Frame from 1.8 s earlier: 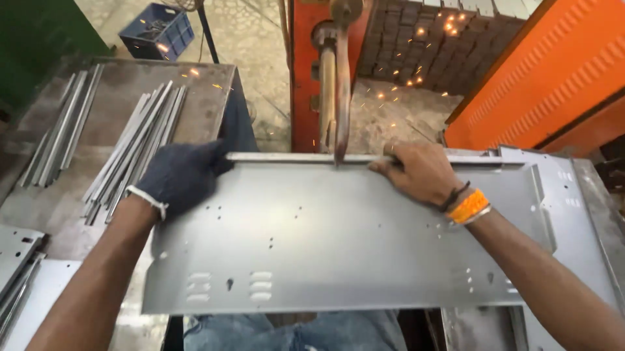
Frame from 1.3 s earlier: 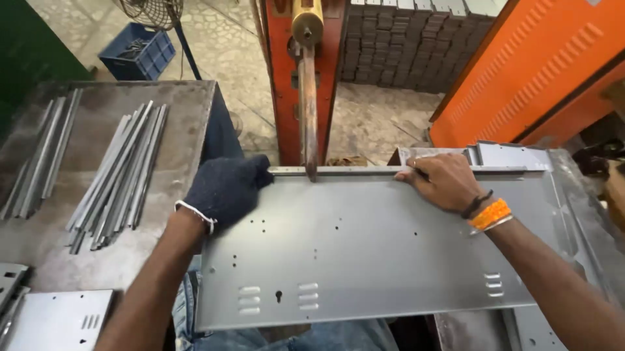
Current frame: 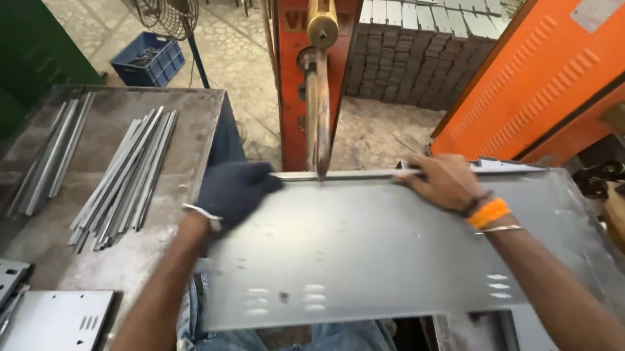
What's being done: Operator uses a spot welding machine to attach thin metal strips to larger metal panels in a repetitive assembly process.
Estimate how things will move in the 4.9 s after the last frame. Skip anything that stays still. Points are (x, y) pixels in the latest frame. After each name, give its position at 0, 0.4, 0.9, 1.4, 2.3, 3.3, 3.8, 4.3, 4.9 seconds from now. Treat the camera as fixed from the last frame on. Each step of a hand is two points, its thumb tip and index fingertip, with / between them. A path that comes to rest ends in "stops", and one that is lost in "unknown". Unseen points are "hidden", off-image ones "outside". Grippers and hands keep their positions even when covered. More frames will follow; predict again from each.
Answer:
perforated grey metal panel: (391, 247) (287, 248) (247, 261) (223, 269) (219, 300) (247, 329) (152, 350) outside hidden
long metal guide bar: (400, 174) (290, 174) (252, 183) (227, 187) (209, 230) (269, 258) (396, 259) (269, 265) (469, 295)
thin metal strip: (395, 178) (289, 179) (252, 188) (227, 192) (214, 234) (248, 265) (131, 301) hidden hidden
left hand: (280, 179)/(275, 170) (177, 188)/(169, 180) (300, 188)/(287, 183) (281, 193)/(261, 189) (260, 232)/(230, 235) (285, 275)/(267, 259) (169, 271)/(164, 274) outside (414, 309)/(415, 298)
right hand: (398, 178)/(417, 171) (375, 177)/(383, 174) (350, 182)/(361, 183) (349, 183)/(353, 175) (366, 205)/(367, 202) (300, 263)/(310, 252) (414, 271)/(425, 262) (307, 272)/(317, 267) (463, 297)/(465, 284)

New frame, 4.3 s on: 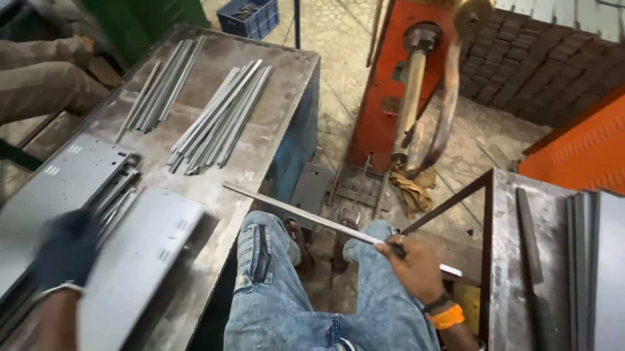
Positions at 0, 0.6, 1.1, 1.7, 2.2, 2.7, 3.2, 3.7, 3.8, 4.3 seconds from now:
perforated grey metal panel: (132, 268) hidden hidden hidden hidden (147, 190) stops
perforated grey metal panel: (611, 273) (611, 273) outside outside (576, 271) (410, 207) (394, 172) (404, 171) (399, 169) (408, 156)
long metal guide bar: (342, 229) (543, 332) outside outside (623, 297) (509, 235) (565, 186) (452, 116) (440, 114) (452, 126)
left hand: (103, 224)/(96, 216) (486, 320)/(486, 310) (498, 343)/(494, 338) (559, 350)/(554, 336) (459, 277)/(467, 257) (317, 248)/(317, 233) (319, 150)/(319, 91) (323, 106)/(327, 94) (314, 92)/(319, 79) (235, 150)/(226, 135)
right hand: (379, 247)/(387, 247) (534, 331)/(541, 319) outside (604, 339)/(592, 339) (577, 311)/(566, 299) (504, 262)/(493, 251) (539, 184)/(534, 180) (451, 122)/(460, 112) (455, 121)/(462, 121) (476, 148)/(479, 140)

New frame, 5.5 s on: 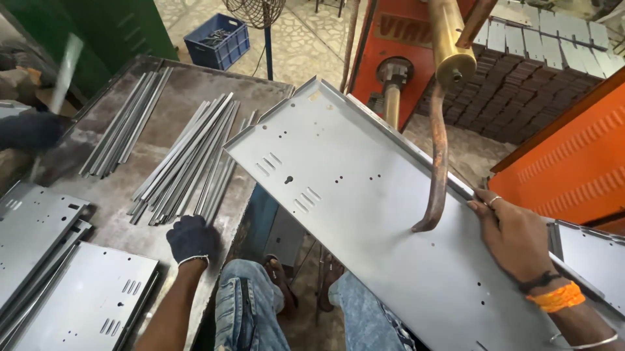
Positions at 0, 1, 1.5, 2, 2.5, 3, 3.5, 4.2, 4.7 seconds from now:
perforated grey metal panel: (405, 222) (400, 224) (404, 239) (388, 240) (398, 243) (394, 243) (394, 240) (389, 270) (400, 314)
long metal guide bar: (449, 178) (452, 182) (439, 179) (407, 164) (428, 168) (412, 169) (416, 169) (424, 190) (430, 228)
thin metal strip: hidden (213, 164) (215, 136) (288, 150) (419, 175) (408, 175) (412, 174) (421, 196) (429, 233)
left hand: (206, 228)/(198, 227) (207, 221)/(204, 215) (171, 225)/(176, 220) unknown
right hand: (474, 204)/(479, 194) (472, 203)/(478, 202) (459, 191)/(457, 182) (436, 171)/(435, 167) (441, 178)/(438, 170) (438, 176)/(441, 170) (438, 175)/(440, 166) (455, 201)/(465, 205) (460, 242)/(468, 240)

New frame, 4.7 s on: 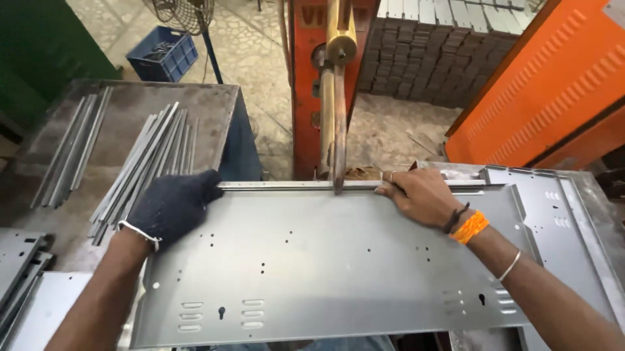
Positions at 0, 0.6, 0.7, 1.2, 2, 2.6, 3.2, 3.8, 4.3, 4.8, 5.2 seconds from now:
perforated grey metal panel: (337, 263) (404, 258) (401, 257) (454, 258) (393, 263) (296, 259) (258, 274) (215, 280) (289, 339) (285, 343) (203, 348)
long metal guide bar: (352, 184) (406, 181) (407, 181) (438, 179) (382, 177) (285, 175) (247, 178) (217, 189) (250, 223) (277, 252) (368, 250)
thin metal strip: (352, 189) (403, 187) (405, 186) (436, 185) (381, 183) (284, 180) (246, 183) (217, 194) (255, 251) (267, 257) (196, 274)
left hand: (207, 200)/(215, 185) (265, 184)/(270, 176) (268, 187)/(273, 179) (303, 156)/(305, 138) (262, 184)/(252, 172) (308, 186)/(296, 179) (291, 186)/(266, 185) (250, 200)/(232, 193) (305, 250)/(278, 250) (301, 269)/(284, 252) (212, 267)/(210, 262)
right hand: (379, 192)/(389, 189) (412, 189)/(428, 181) (416, 190)/(432, 183) (450, 189)/(473, 193) (406, 186)/(418, 177) (356, 182)/(369, 185) (362, 184)/(368, 178) (377, 195)/(362, 181) (371, 260)/(369, 229) (328, 265)/(335, 240) (408, 259)/(410, 245)

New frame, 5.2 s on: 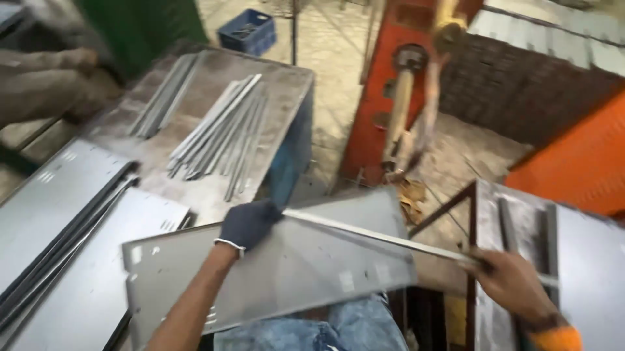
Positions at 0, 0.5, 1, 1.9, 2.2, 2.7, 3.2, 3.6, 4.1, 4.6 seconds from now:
perforated grey metal panel: (273, 268) (107, 271) (137, 192) stops
perforated grey metal panel: (591, 268) (591, 268) (591, 268) (591, 268) outside outside (535, 233) (390, 197) (372, 171) (376, 165)
long metal guide bar: (420, 247) (343, 245) (418, 274) outside outside outside (577, 246) (494, 225) (510, 166) (421, 119)
left hand: (274, 218)/(272, 214) (93, 229)/(86, 218) (408, 258)/(409, 254) (493, 347)/(493, 345) (494, 349)/(491, 350) outside/(520, 339) (422, 251)/(420, 230) (328, 219)/(327, 198) (319, 138)/(321, 90) (308, 97)/(312, 90)
right hand: (461, 265)/(466, 253) (381, 272)/(381, 267) (422, 295)/(431, 294) outside outside outside (533, 272)/(539, 256) (483, 244)/(486, 239) (494, 169)/(486, 155) (434, 124)/(438, 125)

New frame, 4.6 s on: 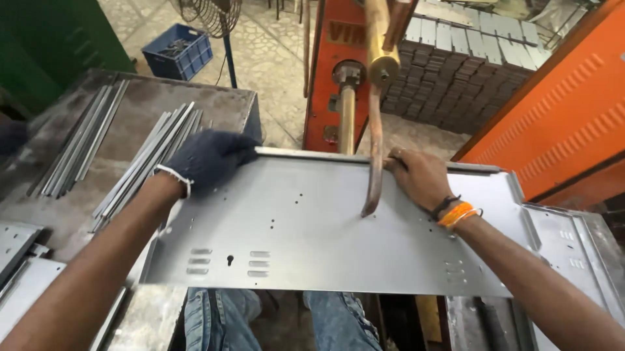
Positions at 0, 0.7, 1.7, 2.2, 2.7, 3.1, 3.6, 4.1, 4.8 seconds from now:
perforated grey metal panel: (337, 224) (346, 210) (326, 223) (334, 228) (345, 229) (348, 224) (347, 220) (341, 220) (358, 284)
long metal guide bar: (376, 161) (391, 164) (355, 153) (362, 155) (356, 158) (354, 160) (356, 158) (364, 155) (390, 212)
thin metal strip: hidden (183, 172) (270, 167) (346, 162) (354, 164) (350, 166) (352, 163) (361, 160) (387, 216)
left hand: (249, 151)/(252, 141) (195, 220)/(187, 220) unknown
right hand: (389, 161)/(393, 161) (403, 171)/(408, 171) (380, 152)/(376, 145) (376, 157)/(372, 153) (381, 162)/(382, 159) (387, 166)/(388, 165) (383, 163)/(377, 159) (383, 161)/(386, 161) (404, 216)/(419, 216)

